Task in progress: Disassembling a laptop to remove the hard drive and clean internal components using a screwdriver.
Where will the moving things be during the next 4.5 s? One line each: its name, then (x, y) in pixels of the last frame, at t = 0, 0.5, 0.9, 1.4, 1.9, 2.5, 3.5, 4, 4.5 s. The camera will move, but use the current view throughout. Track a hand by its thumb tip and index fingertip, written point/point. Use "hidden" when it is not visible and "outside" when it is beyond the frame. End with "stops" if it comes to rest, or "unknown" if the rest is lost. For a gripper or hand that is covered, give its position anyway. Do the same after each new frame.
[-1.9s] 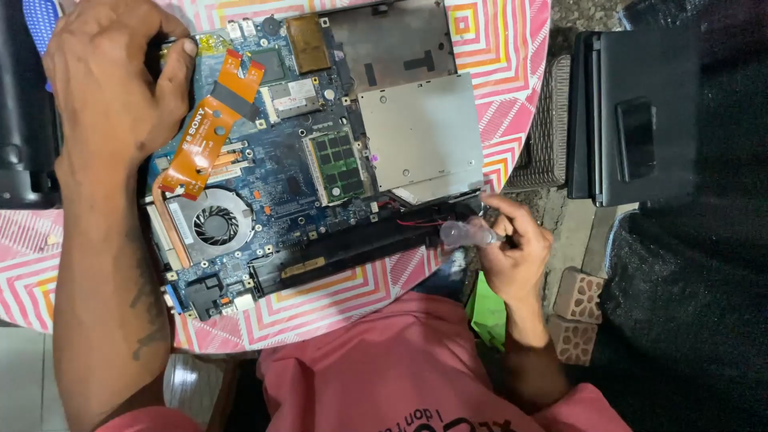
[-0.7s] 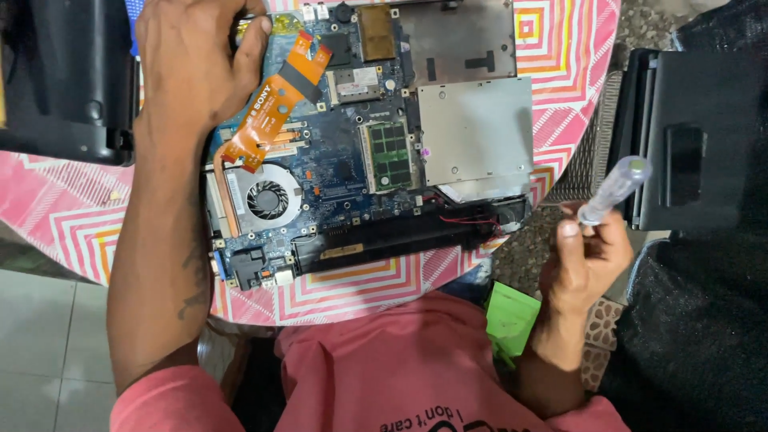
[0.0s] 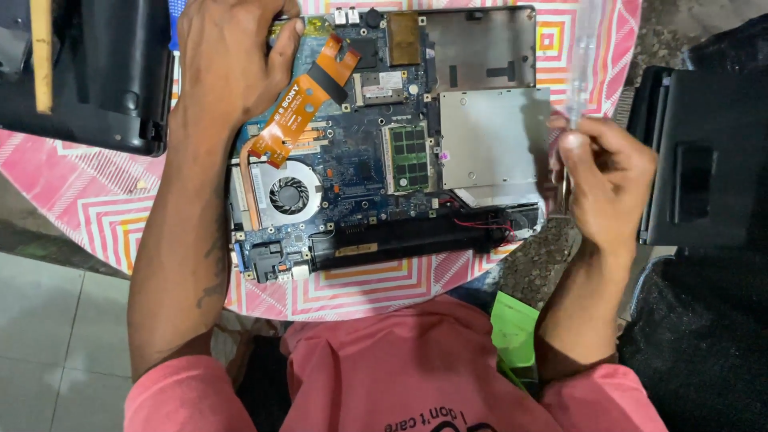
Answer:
clear-handled thin screwdriver: (576, 102) (506, 59) (497, 55) (511, 62) stops
long screwdriver with blue and white handle: (175, 24) (175, 24) (175, 24) (176, 73) (169, 90) (567, 243) (616, 242) (618, 191) (583, 197)
orange Sony ribbon cable: (305, 102) (305, 102) (305, 102) (305, 102) (305, 102) (299, 105) outside stops
left hand: (292, 28)/(280, 23) (300, 29)/(295, 18) outside (177, 152)/(164, 149) (167, 184)/(159, 166) (347, 211)/(322, 176) (318, 123)/(317, 111) (222, 206)/(224, 181) (207, 209)/(204, 180)
right hand: (568, 134)/(558, 122) (518, 66)/(513, 53) (550, 74)/(555, 61) (597, 138)/(594, 137) (596, 168)/(598, 167) (538, 246)/(521, 264) (603, 238)/(566, 258) (653, 185)/(602, 199) (631, 180)/(597, 195)

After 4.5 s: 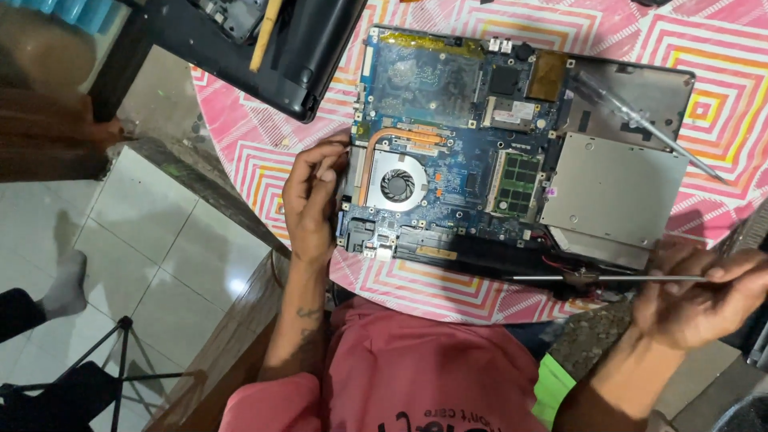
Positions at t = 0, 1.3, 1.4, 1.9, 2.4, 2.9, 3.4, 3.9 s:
long screwdriver with blue and white handle: (696, 278) (724, 277) (709, 276) (699, 272) (710, 273) (730, 271) (736, 271) (752, 271)
left hand: (335, 172)/(340, 148) (339, 176)/(351, 164) (337, 182)/(352, 165) (348, 182)/(351, 175) (350, 179)/(350, 172) (389, 183)/(366, 151) (427, 199)/(374, 146) (455, 220)/(432, 190)
right hand: (766, 275)/(715, 280) outside/(717, 281) outside/(714, 277) (763, 265)/(710, 276) outside/(709, 273) outside/(710, 270) outside/(713, 271) outside/(718, 272)

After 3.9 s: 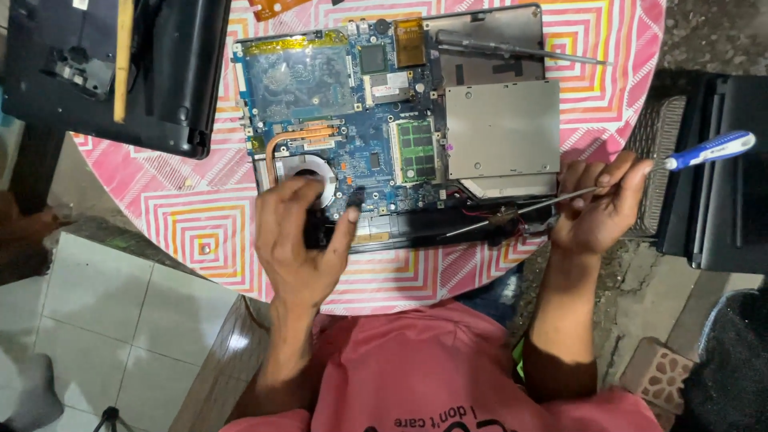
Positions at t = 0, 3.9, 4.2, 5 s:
long screwdriver with blue and white handle: (630, 176) hidden (300, 8) (292, 27)
left hand: (351, 206)/(322, 185) (326, 99)/(330, 91) (325, 108)/(319, 99) (332, 106)/(323, 81)

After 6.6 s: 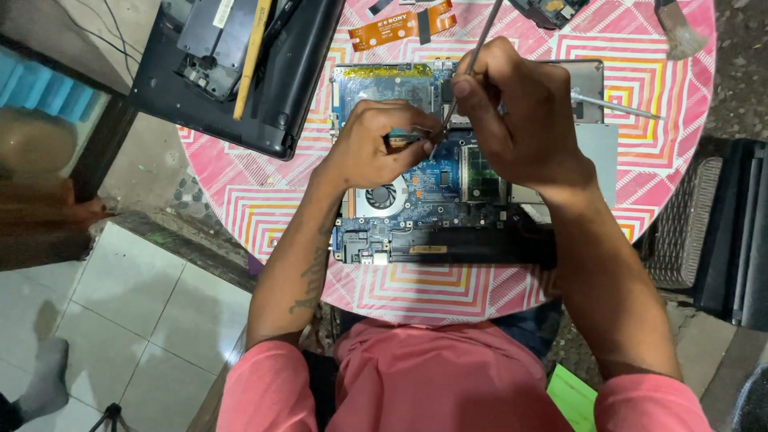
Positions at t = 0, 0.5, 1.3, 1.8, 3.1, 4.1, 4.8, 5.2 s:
long screwdriver with blue and white handle: (485, 34) (489, 32) (486, 29) (490, 26) (493, 70) (477, 61) (465, 67) (462, 89)
left hand: (431, 144)/(441, 133) (419, 141)/(430, 131) (425, 143)/(434, 129) (426, 140)/(441, 120) (442, 138)/(443, 134) (444, 137)/(442, 126) (451, 128)/(431, 133) (436, 127)/(433, 130)
right hand: (461, 77)/(474, 92) (452, 83)/(467, 98) (447, 87)/(460, 95) (448, 86)/(467, 95) outside/(610, 8) outside/(622, 6) (441, 93)/(454, 69) (439, 109)/(429, 101)

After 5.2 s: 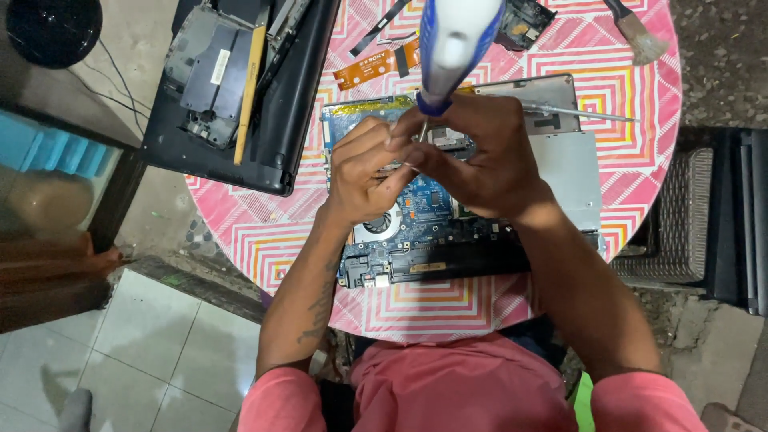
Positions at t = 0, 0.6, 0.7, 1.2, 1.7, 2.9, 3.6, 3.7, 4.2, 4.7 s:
long screwdriver with blue and white handle: (426, 122) (440, 118) (443, 109) (436, 99) (422, 116) (428, 110) (428, 108) (433, 107) (483, 88) (526, 72)
left hand: (415, 153)/(412, 156) (416, 152)/(414, 150) (414, 151)/(416, 155) (419, 151)/(414, 145) (413, 152)/(409, 154) (417, 150)/(408, 152) (423, 155)/(409, 148) (426, 167)/(411, 138) (404, 182)/(403, 164) (398, 166)/(393, 166)
right hand: (406, 143)/(400, 134) (402, 143)/(395, 133) (407, 136)/(395, 126) (407, 128)/(417, 135) (396, 146)/(406, 144) (402, 141)/(408, 146) (405, 140)/(409, 144) (412, 138)/(413, 144) (439, 127)/(435, 135) (455, 116)/(450, 125)

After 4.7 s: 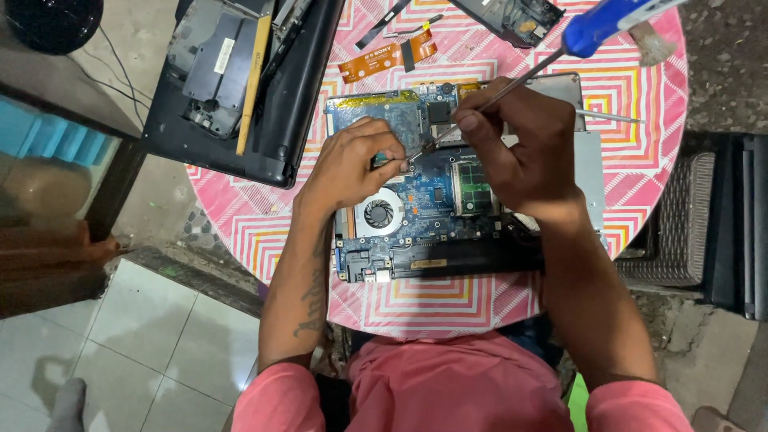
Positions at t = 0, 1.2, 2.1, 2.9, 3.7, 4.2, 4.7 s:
long screwdriver with blue and white handle: (538, 68) (649, 81) (610, 73) (567, 70) (590, 74) (681, 85) (741, 104)
left hand: (403, 162)/(397, 162) (386, 68)/(395, 69) (387, 158)/(390, 158) (384, 164)/(395, 165) (404, 167)/(405, 156) (439, 152)/(438, 153) (447, 52)/(458, 52)
right hand: (465, 112)/(458, 121) (550, 113)/(534, 125) (530, 105)/(506, 124) (486, 111)/(475, 122) (502, 113)/(487, 120) (586, 109)/(549, 124) (631, 123)/(600, 129)

